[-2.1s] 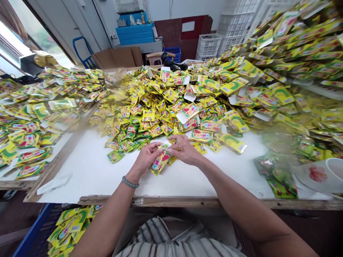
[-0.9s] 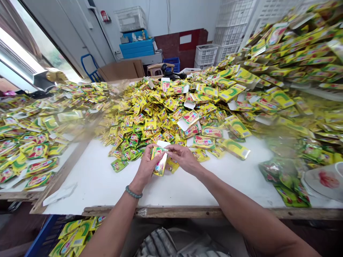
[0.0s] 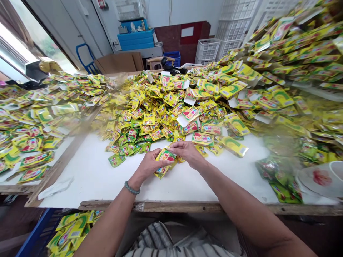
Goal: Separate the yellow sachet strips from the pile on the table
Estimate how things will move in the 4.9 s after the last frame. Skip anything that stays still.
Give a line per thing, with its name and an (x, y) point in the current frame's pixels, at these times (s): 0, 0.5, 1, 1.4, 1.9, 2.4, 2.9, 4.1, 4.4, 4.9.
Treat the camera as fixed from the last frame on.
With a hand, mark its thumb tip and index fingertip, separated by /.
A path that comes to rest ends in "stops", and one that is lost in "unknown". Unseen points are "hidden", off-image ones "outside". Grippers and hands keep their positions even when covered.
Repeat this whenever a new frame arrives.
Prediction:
yellow printed packet box: (165, 161) (162, 157) (161, 159) (159, 159) (157, 158) (160, 162) (160, 158) (160, 155) (160, 155) (164, 159)
left hand: (173, 162)/(168, 157) (170, 156)/(167, 153) (169, 157)/(167, 154) (167, 154)/(165, 152) (160, 150)/(162, 150) (165, 155)/(167, 152) (164, 151)/(164, 150) (161, 152)/(157, 139) (162, 152)/(160, 141) (165, 158)/(166, 147)
right hand: (167, 149)/(168, 150) (170, 151)/(163, 148) (169, 150)/(166, 150) (166, 151)/(162, 150) (169, 149)/(165, 148) (169, 157)/(167, 155) (168, 149)/(167, 151) (168, 147)/(173, 152) (171, 146)/(171, 144) (174, 156)/(171, 157)

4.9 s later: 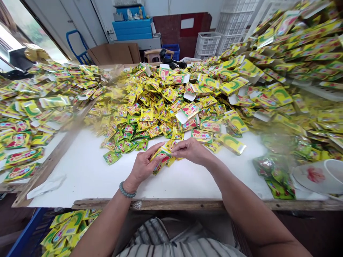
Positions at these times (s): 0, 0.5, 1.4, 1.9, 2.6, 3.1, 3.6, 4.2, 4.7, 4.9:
yellow printed packet box: (162, 156) (160, 160) (156, 154) (158, 158) (158, 156) (156, 154) (157, 157) (160, 160) (156, 156) (155, 155)
left hand: (163, 156)/(164, 144) (164, 154)/(164, 146) (158, 148)/(152, 139) (160, 152)/(155, 144) (161, 149)/(155, 140) (157, 150)/(155, 140) (158, 152)/(157, 141) (161, 154)/(162, 146) (154, 151)/(153, 141) (154, 152)/(152, 142)
right hand: (172, 154)/(169, 155) (170, 157)/(171, 160) (164, 150)/(164, 143) (168, 151)/(167, 153) (165, 150)/(160, 143) (167, 146)/(167, 148) (171, 149)/(169, 149) (172, 155)/(171, 158) (168, 152)/(169, 152) (162, 151)/(166, 152)

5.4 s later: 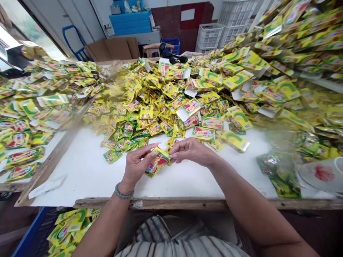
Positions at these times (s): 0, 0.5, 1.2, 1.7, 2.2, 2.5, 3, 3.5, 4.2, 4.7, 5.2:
yellow printed packet box: (157, 161) (158, 164) (157, 164) (159, 157) (157, 151) (156, 149) (157, 148) (159, 152) (159, 151) (157, 150) (155, 148)
left hand: (156, 153)/(157, 145) (158, 154)/(160, 147) (157, 153)/(159, 146) (161, 151)/(158, 138) (166, 154)/(154, 135) (164, 151)/(152, 134) (165, 151)/(153, 133) (162, 155)/(158, 135) (162, 153)/(158, 135) (165, 152)/(152, 135) (165, 150)/(152, 134)
right hand: (171, 157)/(169, 157) (172, 160)/(171, 160) (171, 162)/(169, 159) (168, 149)/(168, 152) (169, 145)/(169, 150) (167, 145)/(170, 150) (168, 143)/(171, 147) (170, 150)/(167, 151) (173, 154)/(167, 159) (169, 145)/(170, 150) (166, 143)/(167, 147)

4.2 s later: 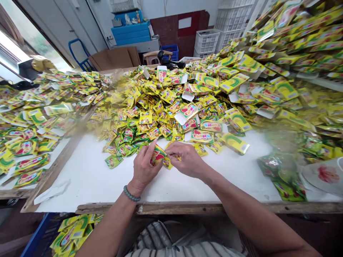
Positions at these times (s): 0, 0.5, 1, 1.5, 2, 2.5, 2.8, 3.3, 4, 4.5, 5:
right hand: (172, 158)/(166, 163) (167, 149)/(169, 154) (165, 147)/(166, 150) (168, 146)/(167, 147) (166, 149)/(167, 150) (168, 151)/(165, 154) (171, 146)/(167, 147) (166, 150)/(162, 153) (169, 145)/(168, 149) (165, 147)/(167, 151) (166, 150)/(164, 152)

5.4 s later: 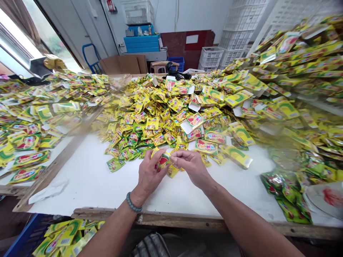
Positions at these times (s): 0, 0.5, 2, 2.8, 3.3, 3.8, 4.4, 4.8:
yellow printed packet box: (162, 161) (162, 160) (165, 165) (165, 163) (158, 174) hidden hidden hidden
small green sachet: hidden hidden hidden hidden hidden (144, 152) (155, 151) (165, 152)
left hand: (169, 162)/(165, 149) (168, 164)/(167, 152) (168, 169)/(172, 158) (171, 167)/(166, 149) (162, 166)/(160, 153) (85, 198)/(85, 184) (151, 144)/(152, 148) (163, 144)/(163, 151)
right hand: (171, 157)/(170, 160) (172, 157)/(170, 158) (177, 167)/(174, 166) (172, 159)/(170, 154) (162, 165)/(155, 162) (181, 145)/(184, 136) (178, 150)/(178, 149) (177, 152)/(175, 144)

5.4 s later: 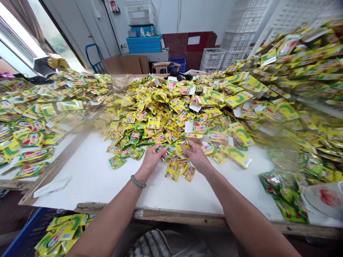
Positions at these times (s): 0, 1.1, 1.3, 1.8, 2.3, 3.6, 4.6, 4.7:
yellow printed packet box: hidden hidden hidden (169, 150) (173, 157) (170, 152) (172, 159) (171, 160)
small yellow sachet: (181, 149) (196, 141) (202, 140) (197, 139) (186, 151) hidden hidden hidden
left hand: (171, 148)/(169, 147) (172, 147)/(168, 142) (172, 148)/(165, 136) (175, 156)/(173, 152) (180, 161)/(177, 155) (172, 147)/(165, 137) (175, 154)/(170, 144) (174, 153)/(169, 144)
right hand: (178, 147)/(179, 148) (189, 142)/(190, 141) (200, 139)/(200, 138) (190, 141)/(189, 137) (181, 154)/(180, 150) (177, 147)/(176, 144) (177, 150)/(176, 149) (177, 151)/(174, 150)

